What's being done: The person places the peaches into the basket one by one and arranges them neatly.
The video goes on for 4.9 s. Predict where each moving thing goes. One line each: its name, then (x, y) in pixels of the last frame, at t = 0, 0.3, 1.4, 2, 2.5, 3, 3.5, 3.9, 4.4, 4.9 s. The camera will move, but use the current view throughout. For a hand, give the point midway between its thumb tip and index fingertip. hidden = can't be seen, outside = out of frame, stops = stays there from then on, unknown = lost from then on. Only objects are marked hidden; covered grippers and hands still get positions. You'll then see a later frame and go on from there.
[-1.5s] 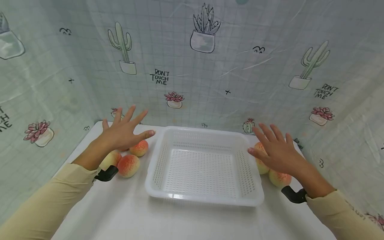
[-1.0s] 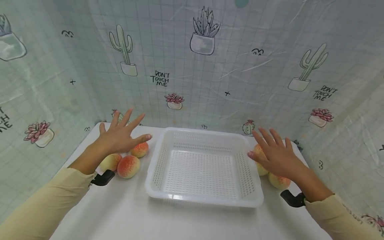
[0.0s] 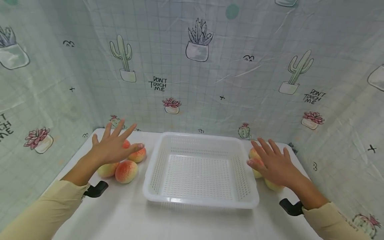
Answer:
pale yellow and pink peach: (107, 169) (107, 169) (107, 169) (107, 169) (107, 169) (107, 169) (107, 169) (106, 162) (106, 163) (101, 156)
left hand: (137, 135) (134, 137) (123, 144) (117, 150) (113, 151) (106, 153) (101, 152) (106, 158) (106, 158) (101, 152)

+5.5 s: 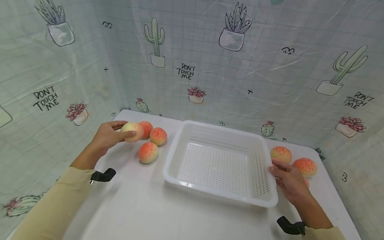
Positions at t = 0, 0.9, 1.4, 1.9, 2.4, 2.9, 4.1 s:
pale yellow and pink peach: (132, 132) (150, 124) (160, 126) (169, 128) (176, 130) (186, 132) (207, 139)
left hand: (129, 127) (149, 120) (158, 121) (168, 124) (175, 126) (184, 127) (207, 136)

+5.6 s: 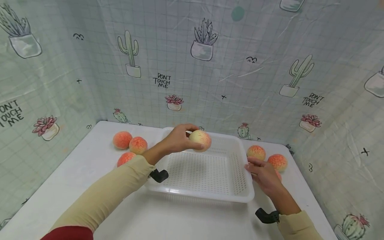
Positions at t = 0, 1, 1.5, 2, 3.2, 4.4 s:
pale yellow and pink peach: (200, 141) (213, 144) (217, 146) (220, 149) (223, 155) (224, 158)
left hand: (201, 139) (213, 142) (218, 145) (221, 149) (223, 156) (222, 159)

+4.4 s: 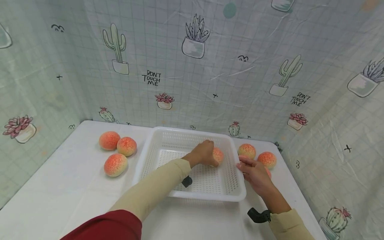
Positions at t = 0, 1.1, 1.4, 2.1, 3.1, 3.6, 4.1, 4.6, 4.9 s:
left hand: (214, 159) (213, 159) (213, 161) (209, 151) (155, 122) (134, 130) (115, 144) (113, 154) (116, 158)

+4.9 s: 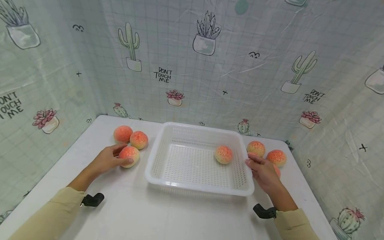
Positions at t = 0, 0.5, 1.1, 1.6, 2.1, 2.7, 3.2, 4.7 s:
red-orange and yellow peach: (129, 157) (128, 157) (128, 154) (126, 151) (129, 146) (136, 140) (143, 136) (170, 135)
left hand: (129, 153) (127, 155) (128, 152) (126, 150) (128, 144) (135, 138) (144, 134) (172, 135)

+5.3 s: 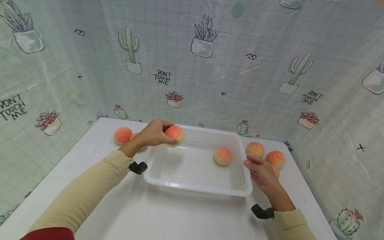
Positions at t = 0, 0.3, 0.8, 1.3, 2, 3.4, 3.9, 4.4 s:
red-orange and yellow peach: (174, 135) (178, 135) (185, 135) (191, 137) (199, 141) (205, 148) (205, 149) (205, 151)
left hand: (176, 136) (180, 135) (187, 135) (193, 137) (201, 143) (207, 148) stops

